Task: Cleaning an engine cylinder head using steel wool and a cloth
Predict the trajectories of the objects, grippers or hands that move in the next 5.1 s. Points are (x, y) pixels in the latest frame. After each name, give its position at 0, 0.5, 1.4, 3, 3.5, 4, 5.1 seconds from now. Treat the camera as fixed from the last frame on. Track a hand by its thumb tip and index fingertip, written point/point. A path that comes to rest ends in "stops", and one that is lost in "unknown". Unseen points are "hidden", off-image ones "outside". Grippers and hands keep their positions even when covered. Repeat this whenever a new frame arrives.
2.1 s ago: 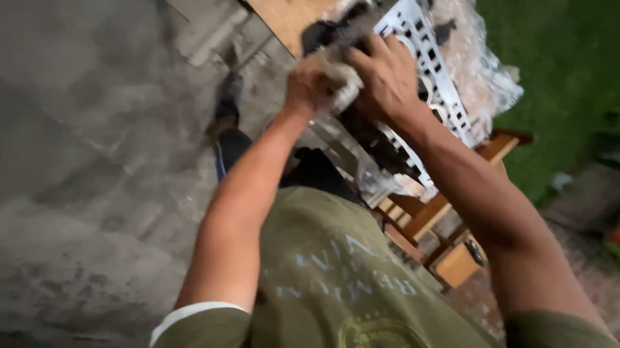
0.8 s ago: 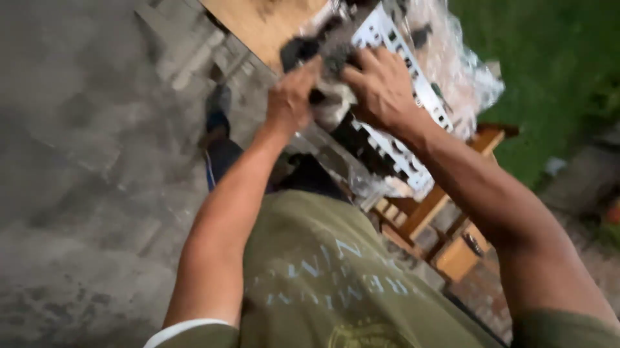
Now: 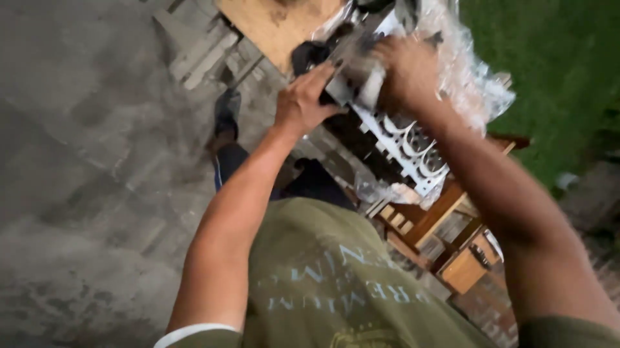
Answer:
steel wool and off-white cloth wad: (368, 72) (334, 92) (340, 87) (385, 127) (430, 191) (435, 220) (471, 162)
left hand: (332, 100)/(331, 62) (331, 100)/(328, 62) (337, 103)/(328, 63) (331, 93)/(335, 64) (350, 99)/(362, 46) (448, 142)/(459, 105) (457, 153)/(464, 121)
right hand: (381, 44)/(373, 44) (356, 90)/(357, 70) (344, 87)/(353, 74) (387, 146)/(396, 137) (417, 205)/(432, 198) (428, 222)/(441, 221) (458, 157)/(463, 157)

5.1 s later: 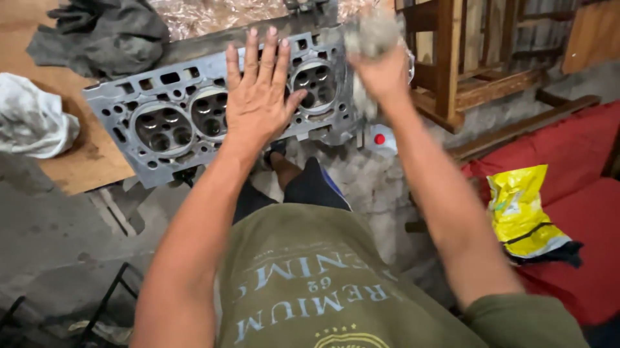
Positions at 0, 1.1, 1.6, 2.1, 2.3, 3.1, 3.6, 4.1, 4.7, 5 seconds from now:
steel wool and off-white cloth wad: (373, 39) (353, 73) (339, 47) (383, 93) (335, 77) (294, 84) (316, 160) (285, 112) (279, 95) (340, 135)
left hand: (311, 91)/(290, 41) (309, 95)/(288, 47) (308, 92)/(285, 42) (259, 90)/(242, 50) (169, 96)/(131, 61) (170, 115)/(133, 77) (166, 115)/(127, 77) stops
right hand: (348, 57)/(361, 42) (352, 77)/(362, 74) (349, 70)/(353, 53) (379, 97)/(391, 88) (332, 66)/(340, 62) (313, 92)/(308, 80) (326, 169)/(317, 143) (277, 115)/(288, 104) (287, 103)/(288, 90) (337, 140)/(337, 124)

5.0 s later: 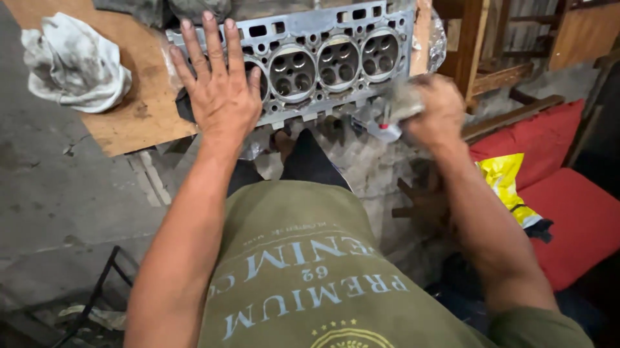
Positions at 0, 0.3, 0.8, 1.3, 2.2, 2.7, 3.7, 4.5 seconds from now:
steel wool and off-white cloth wad: (403, 101) (375, 94) (381, 90) (387, 100) (432, 129) (427, 128) (429, 131) (399, 90)
left hand: (259, 65)/(228, 19) (264, 67)/(233, 18) (280, 64)/(250, 18) (349, 87)/(338, 42) (364, 88)/(367, 62) (366, 87)/(369, 73) (359, 90)/(369, 67) (274, 125)/(264, 96)
right hand: (399, 105)/(402, 90) (368, 91)/(378, 86) (401, 80)/(410, 72) (416, 116)/(426, 105) (425, 134)/(437, 119) (422, 134)/(430, 120) (424, 139)/(431, 124) (395, 82)/(401, 76)

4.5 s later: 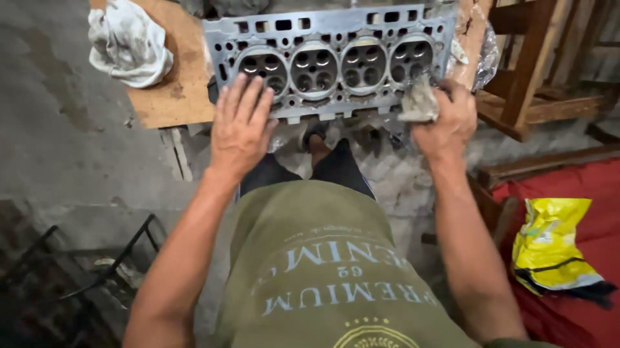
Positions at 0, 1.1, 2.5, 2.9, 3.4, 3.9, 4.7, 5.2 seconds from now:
steel wool and off-white cloth wad: (419, 100) (316, 116) (271, 111) (282, 116) (258, 105) (278, 107) (283, 99) (254, 126)
left hand: (281, 118)/(274, 87) (265, 124)/(257, 83) (228, 109)/(245, 90) (228, 107)/(243, 89) (226, 107)/(242, 92) (223, 107)/(241, 91) (233, 113)/(244, 93) (230, 133)/(235, 86)
right hand: (415, 90)/(425, 85) (311, 112)/(319, 109) (281, 116)/(284, 106) (292, 122)/(284, 103) (267, 108)/(267, 98) (286, 113)/(290, 101) (296, 116)/(293, 108) (250, 125)/(255, 119)

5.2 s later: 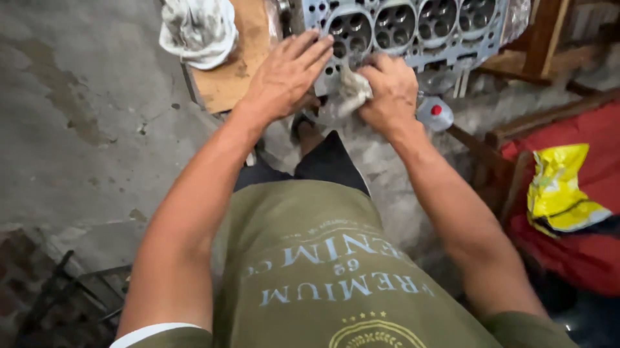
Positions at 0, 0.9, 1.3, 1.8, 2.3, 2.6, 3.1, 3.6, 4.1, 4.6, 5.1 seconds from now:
steel wool and off-white cloth wad: (354, 87) (389, 70) (533, 77) (530, 59) (470, 46) (493, 39) (467, 28) (462, 41) (472, 45) (495, 36) (504, 32)
left hand: (318, 101)/(332, 49) (311, 101)/(330, 48) (364, 113)/(384, 64) (432, 97)/(458, 53) (404, 95)/(428, 50) (400, 96)/(426, 50) (403, 96)/(424, 56) (397, 99)/(425, 52) stops
right hand: (350, 86)/(354, 80) (388, 87)/(409, 70) (515, 73)/(539, 72) (516, 59)/(537, 57) (462, 46)/(470, 44) (480, 37)/(488, 37) (471, 38)/(480, 26) (472, 43)/(478, 32) (477, 48)/(482, 39) (501, 49)/(506, 43) (488, 38)/(490, 45)

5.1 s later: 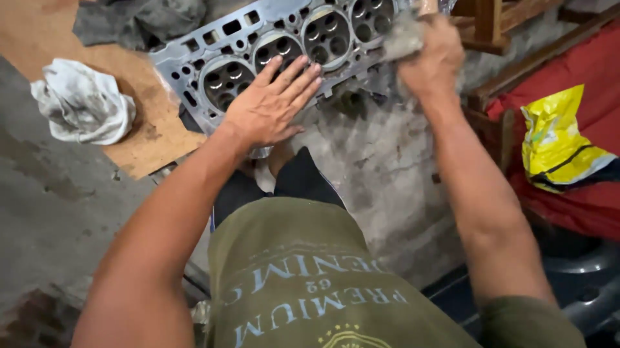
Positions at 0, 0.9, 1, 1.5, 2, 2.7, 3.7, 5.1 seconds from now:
steel wool and off-white cloth wad: (404, 39) (352, 43) (352, 46) (358, 61) outside (327, 44) outside (350, 43)
right hand: (389, 49)/(395, 55) (362, 41)/(366, 33) (373, 44)/(360, 28) (371, 49)/(363, 39) outside (340, 21)/(347, 15) outside (382, 22)/(369, 2)

